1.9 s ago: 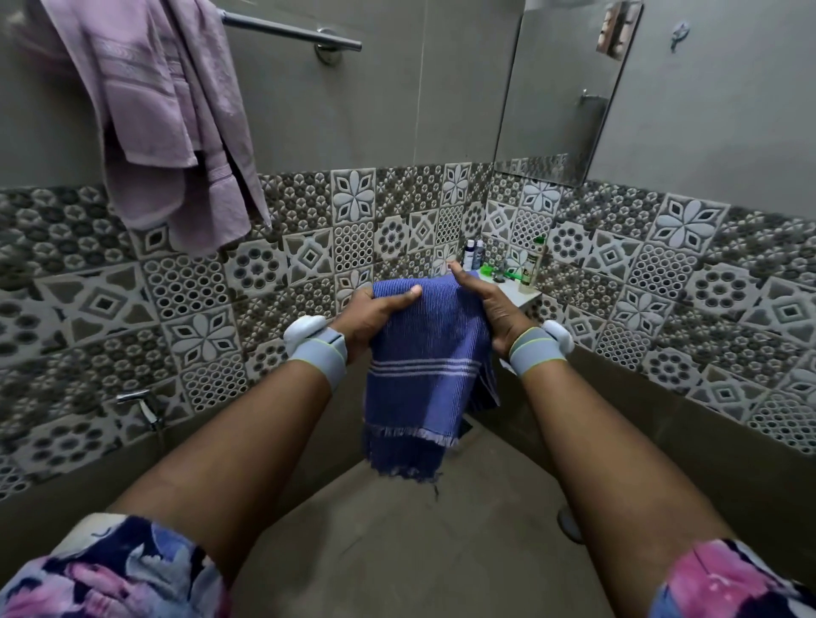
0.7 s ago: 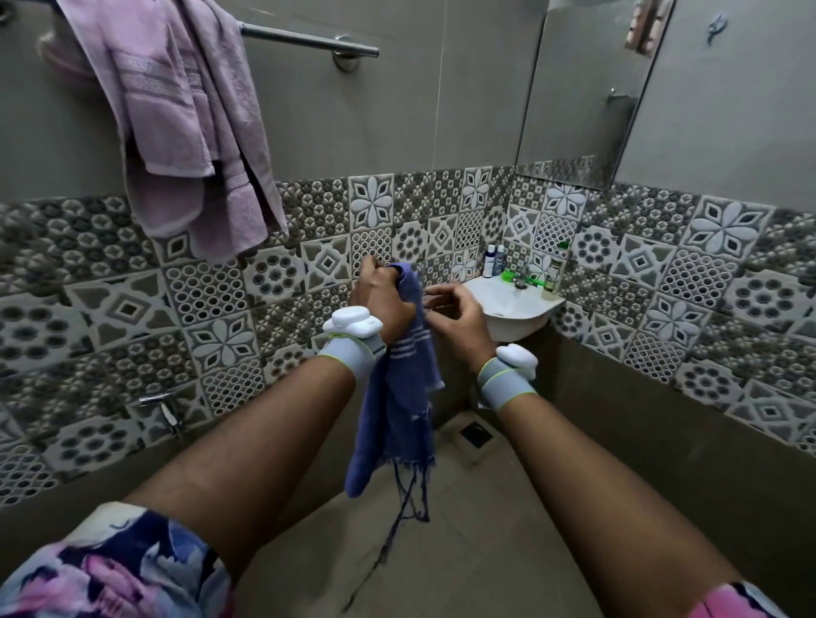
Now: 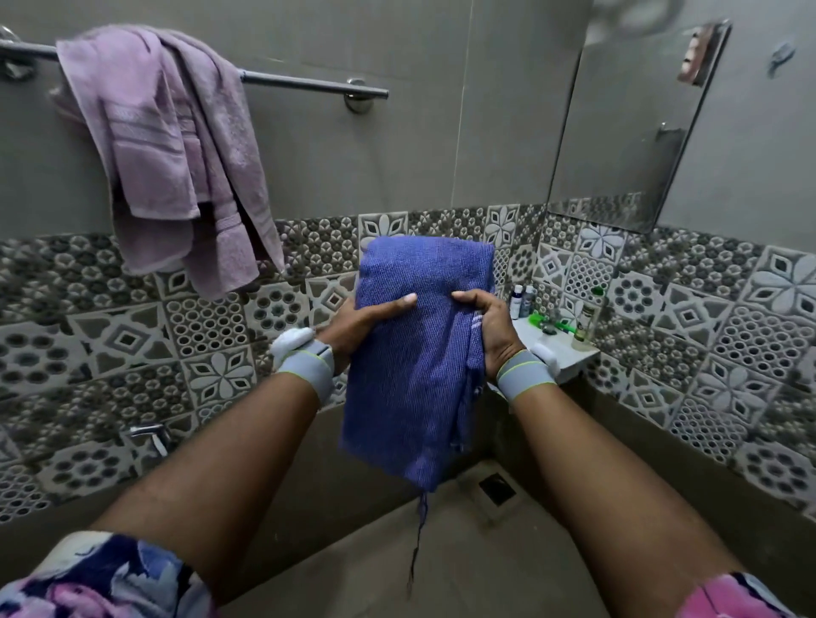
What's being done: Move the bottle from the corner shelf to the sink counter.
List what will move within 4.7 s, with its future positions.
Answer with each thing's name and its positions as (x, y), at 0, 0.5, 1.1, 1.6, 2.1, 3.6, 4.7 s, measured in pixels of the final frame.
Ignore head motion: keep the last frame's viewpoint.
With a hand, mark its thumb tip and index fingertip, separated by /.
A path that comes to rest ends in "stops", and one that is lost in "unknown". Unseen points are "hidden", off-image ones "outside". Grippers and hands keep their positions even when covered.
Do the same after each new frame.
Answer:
blue fringed towel: (417, 344) (399, 273) (340, 121) (323, 101) (327, 119) (323, 132) (330, 122)
pink towel: (176, 153) (176, 153) (176, 153) (176, 153) (176, 153) (176, 153) (170, 176)
left hand: (417, 304)/(407, 292) (414, 211)/(393, 224) (318, 87)/(296, 90) (291, 59)/(268, 18) (305, 66)/(313, 69) (339, 101)/(313, 65) (154, 119)/(130, 109)
right hand: (451, 292)/(435, 298) (412, 262)/(416, 245) (360, 96)/(379, 96) (360, 76)/(348, 63) (342, 62)/(342, 67) (316, 57)/(325, 74) (205, 100)/(207, 102)

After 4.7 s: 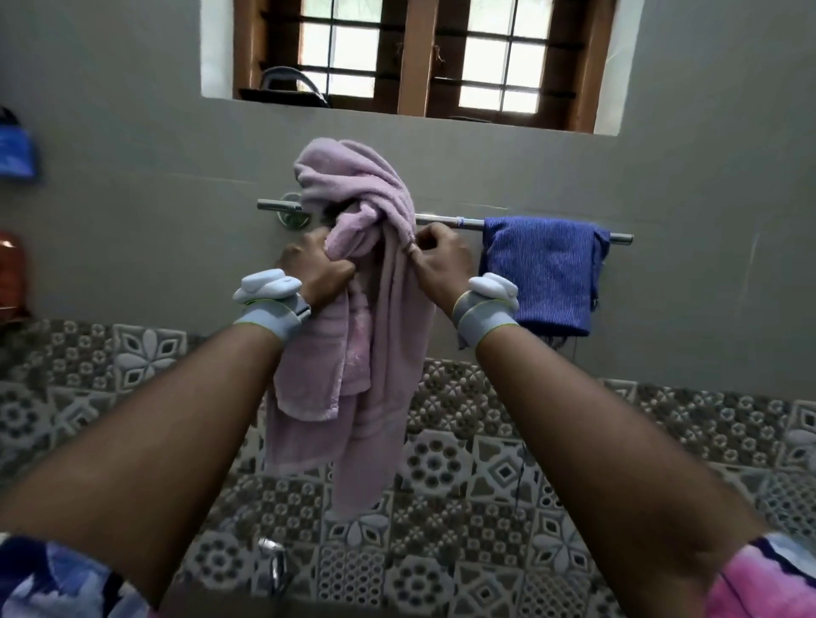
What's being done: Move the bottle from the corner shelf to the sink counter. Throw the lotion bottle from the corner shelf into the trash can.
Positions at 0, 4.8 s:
pink towel: (357, 312) outside
right hand: (410, 244)/(412, 246) outside

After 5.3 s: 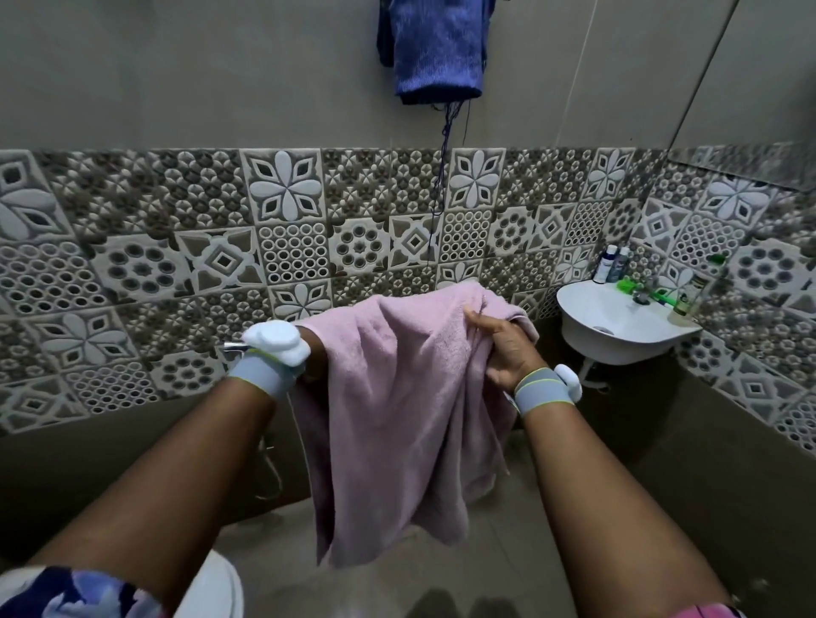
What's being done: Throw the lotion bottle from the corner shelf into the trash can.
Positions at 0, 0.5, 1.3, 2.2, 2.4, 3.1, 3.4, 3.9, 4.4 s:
pink towel: (405, 408) (416, 397) (418, 388) (429, 399) (432, 399) (437, 418) (422, 431) (424, 446) (413, 443)
left hand: (314, 368)/(308, 366) (436, 336)/(429, 340) (356, 330)/(365, 329) (334, 336)/(333, 343) (353, 347)/(352, 354) (442, 348)/(426, 341) (435, 359)/(412, 338) (438, 374)/(416, 360) (436, 376)/(420, 367)
right hand: (456, 318)/(451, 318) (437, 340)/(431, 320) (484, 317)/(494, 315) (538, 325)/(532, 321) (533, 328)/(531, 326) (468, 336)/(467, 336) (449, 364)/(434, 360) (451, 349)/(445, 358) (469, 346)/(464, 361)

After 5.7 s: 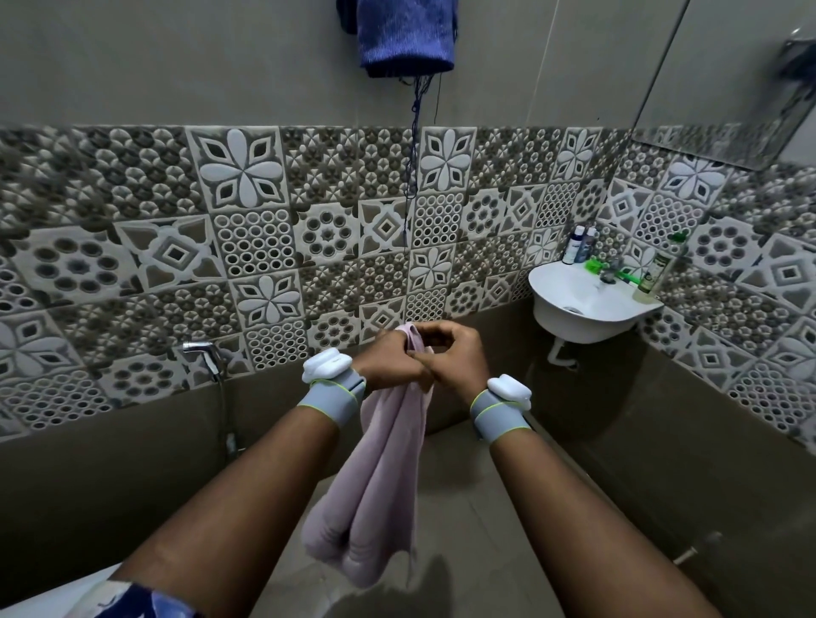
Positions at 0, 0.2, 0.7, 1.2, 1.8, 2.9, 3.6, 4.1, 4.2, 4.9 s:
pink towel: (383, 465) (393, 455) (422, 463) (395, 458) (423, 406) (410, 358) (424, 424) (401, 410) (400, 403) (413, 390)
left hand: (424, 382)/(446, 348) (437, 370)/(451, 358) (452, 331)/(439, 355) (491, 315)/(477, 346) (428, 352)/(413, 310) (360, 312)/(357, 310) (407, 348)/(407, 334) (412, 339)/(421, 337) (409, 325)/(414, 327) (417, 270)/(409, 247)
right hand: (407, 355)/(411, 331) (412, 348)/(414, 334) (415, 349)/(409, 341) (439, 316)/(446, 324) (441, 306)/(438, 291) (506, 299)/(508, 289) (457, 336)/(459, 323) (423, 342)/(429, 334) (420, 342)/(423, 332) (415, 329)/(417, 322)

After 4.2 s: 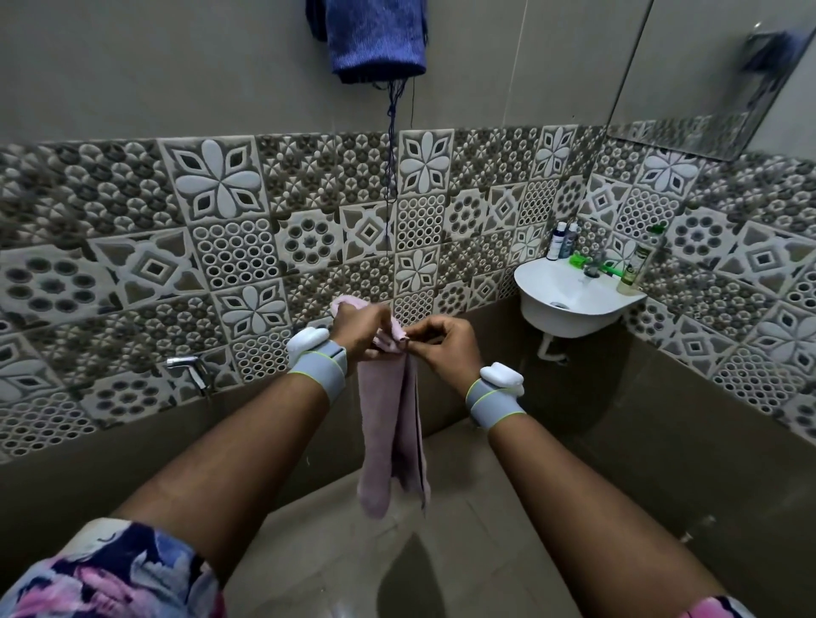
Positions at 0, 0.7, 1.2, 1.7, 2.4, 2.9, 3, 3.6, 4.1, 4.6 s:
pink towel: (388, 408) (400, 394) (420, 329) (407, 386) (429, 320) (433, 307) (430, 307) (429, 286) (435, 285) (404, 335)
left hand: (392, 329)/(397, 331) (397, 274)/(389, 251) (423, 336)/(412, 320) (405, 272)/(399, 292) (427, 397)/(423, 382) (395, 411)/(394, 403) (385, 412)/(384, 405) (354, 366)/(362, 380) (361, 355)/(348, 342) (405, 245)/(399, 244)
right hand: (404, 345)/(407, 336) (400, 332)/(401, 325) (461, 241)/(443, 244) (427, 301)/(411, 304) (469, 218)/(444, 225) (485, 216)/(461, 219) (483, 214)/(461, 217) (484, 193)/(461, 194) (481, 194)/(460, 195) (447, 194)/(415, 223)

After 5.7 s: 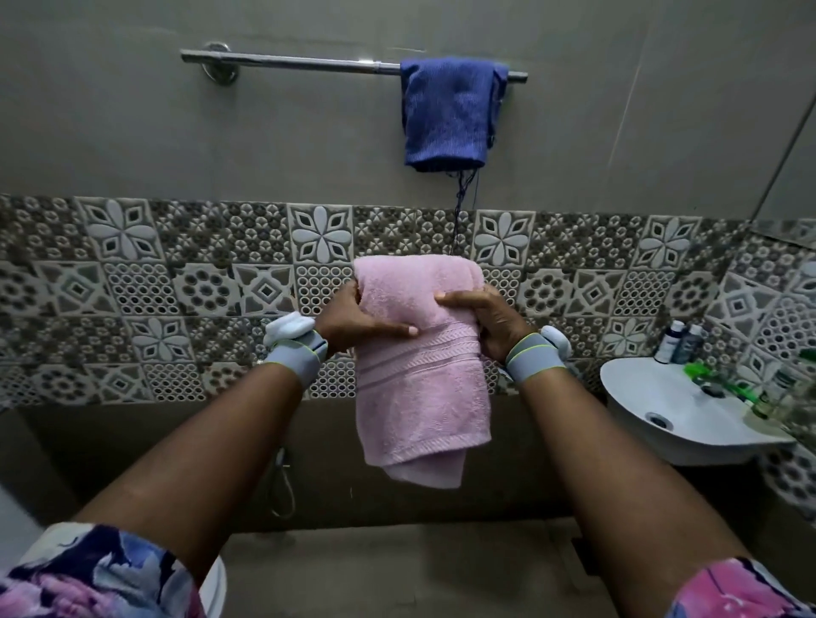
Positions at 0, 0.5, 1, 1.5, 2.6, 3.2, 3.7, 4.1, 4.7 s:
blue fringed towel: (450, 112) (450, 112) (450, 112) (450, 112) (450, 112) (450, 112) (450, 112) (468, 97) (461, 119)
pink towel: (421, 363) (391, 290) (302, 131) (265, 60) (264, 101) (267, 99) (267, 96) (242, 69) (242, 69)
left hand: (412, 333)/(399, 293) (382, 297)/(348, 219) (271, 89)/(244, 38) (235, 24)/outside (270, 70)/(242, 52) (274, 85)/(261, 53) (283, 55)/(274, 42) (369, 82)/(370, 50) (379, 77)/(376, 52)
right hand: (432, 312)/(427, 297) (406, 288)/(450, 222) (311, 103)/(364, 63) (277, 26)/outside (277, 33)/(281, 44) (263, 52)/(286, 55) (301, 27)/(330, 37) (418, 105)/(424, 70) (465, 63)/(490, 62)

